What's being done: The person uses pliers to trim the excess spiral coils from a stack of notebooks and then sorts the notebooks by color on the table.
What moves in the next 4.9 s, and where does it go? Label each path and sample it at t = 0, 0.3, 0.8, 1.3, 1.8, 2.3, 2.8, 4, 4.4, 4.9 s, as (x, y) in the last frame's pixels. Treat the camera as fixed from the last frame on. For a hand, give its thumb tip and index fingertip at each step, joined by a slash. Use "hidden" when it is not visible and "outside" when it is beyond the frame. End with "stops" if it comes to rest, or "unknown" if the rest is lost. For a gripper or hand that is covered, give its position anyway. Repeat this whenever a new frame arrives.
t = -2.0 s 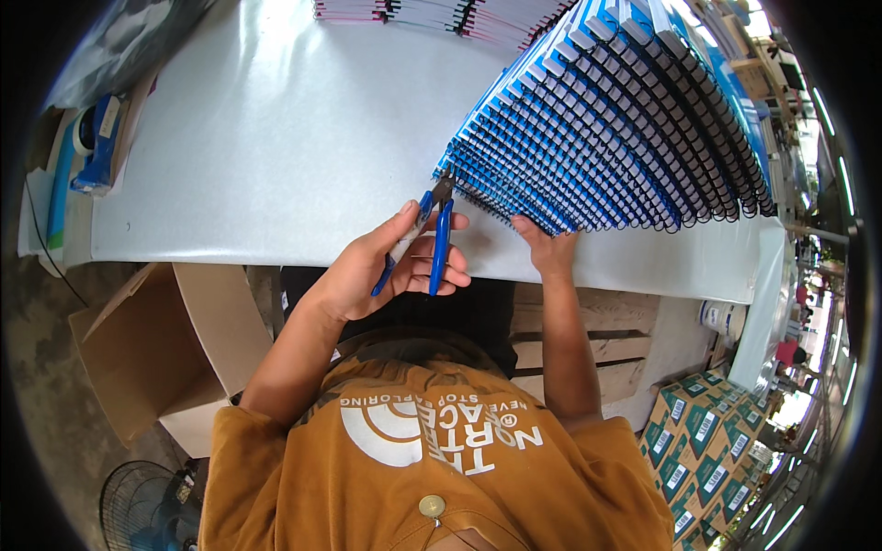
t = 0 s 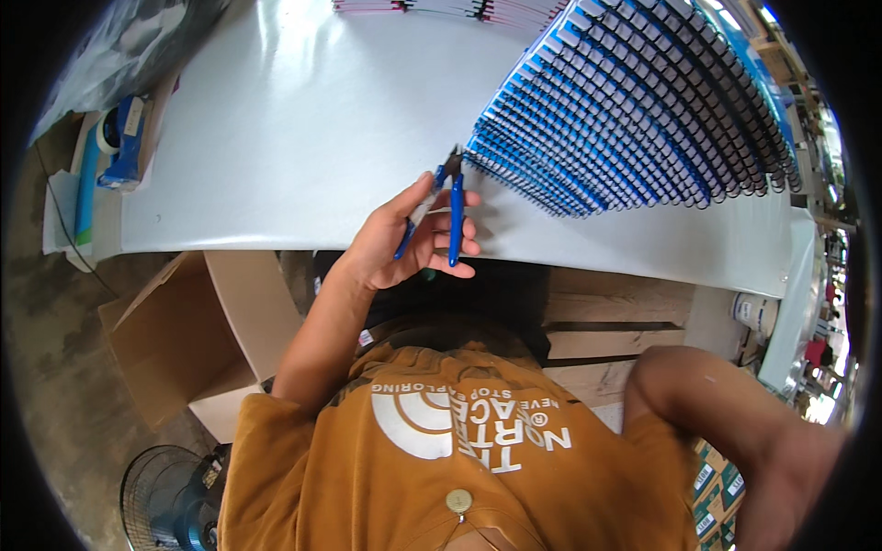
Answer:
blue-handled cutting pliers: (442, 201) (451, 207) (447, 203) (447, 186) (453, 185) (434, 205) (440, 184) (402, 195) (296, 142) (294, 153)
stack of blue spiral notebooks: (627, 117) (627, 117) (627, 117) (627, 117) (627, 128) (620, 127) (599, 134) (591, 98) (557, 82) (480, 102)
left hand: (424, 174)/(476, 200) (435, 179)/(469, 214) (428, 174)/(481, 207) (450, 182)/(455, 212) (455, 186)/(445, 212) (419, 173)/(472, 210) (451, 186)/(432, 210) (418, 189)/(412, 203) (303, 159)/(272, 136) (302, 167)/(277, 148)

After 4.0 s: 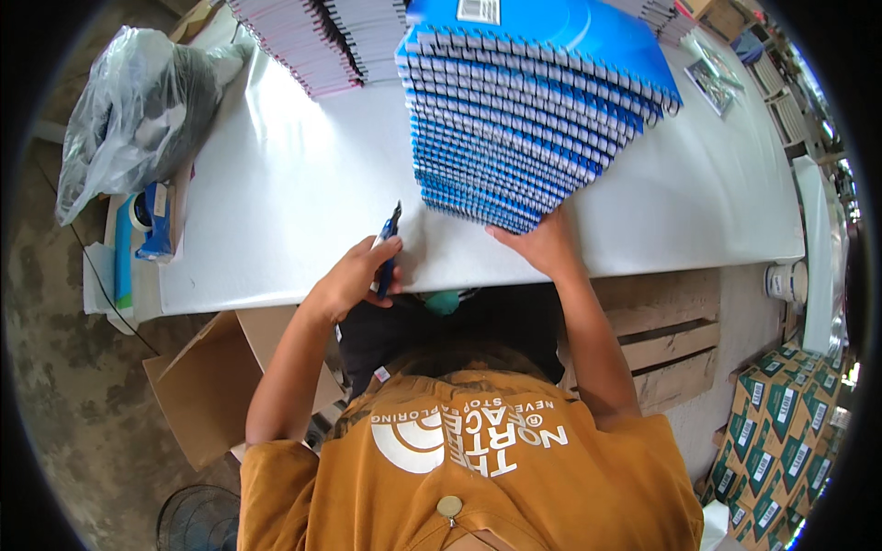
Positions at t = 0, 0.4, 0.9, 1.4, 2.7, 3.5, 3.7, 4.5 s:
blue-handled cutting pliers: (389, 245) (297, 212) (298, 219) (298, 225) (283, 247) stops
stack of blue spiral notebooks: (521, 117) (488, 116) (424, 155) (457, 179) (548, 157) (285, 97) (277, 82) (304, 40)
left hand: (392, 237)/(395, 250) (304, 228)/(275, 211) (304, 234)/(281, 221) (311, 233)/(282, 220) (421, 198)/(399, 199) (245, 137)/(267, 126) (249, 124)/(268, 114) (267, 76)/(290, 72)
right hand: (493, 228)/(529, 173) (486, 236)/(524, 169) (481, 236)/(520, 180) (502, 206)/(523, 156) (523, 196)/(528, 161) (300, 182)/(310, 148) (289, 162)/(304, 119) (283, 139)/(281, 99)

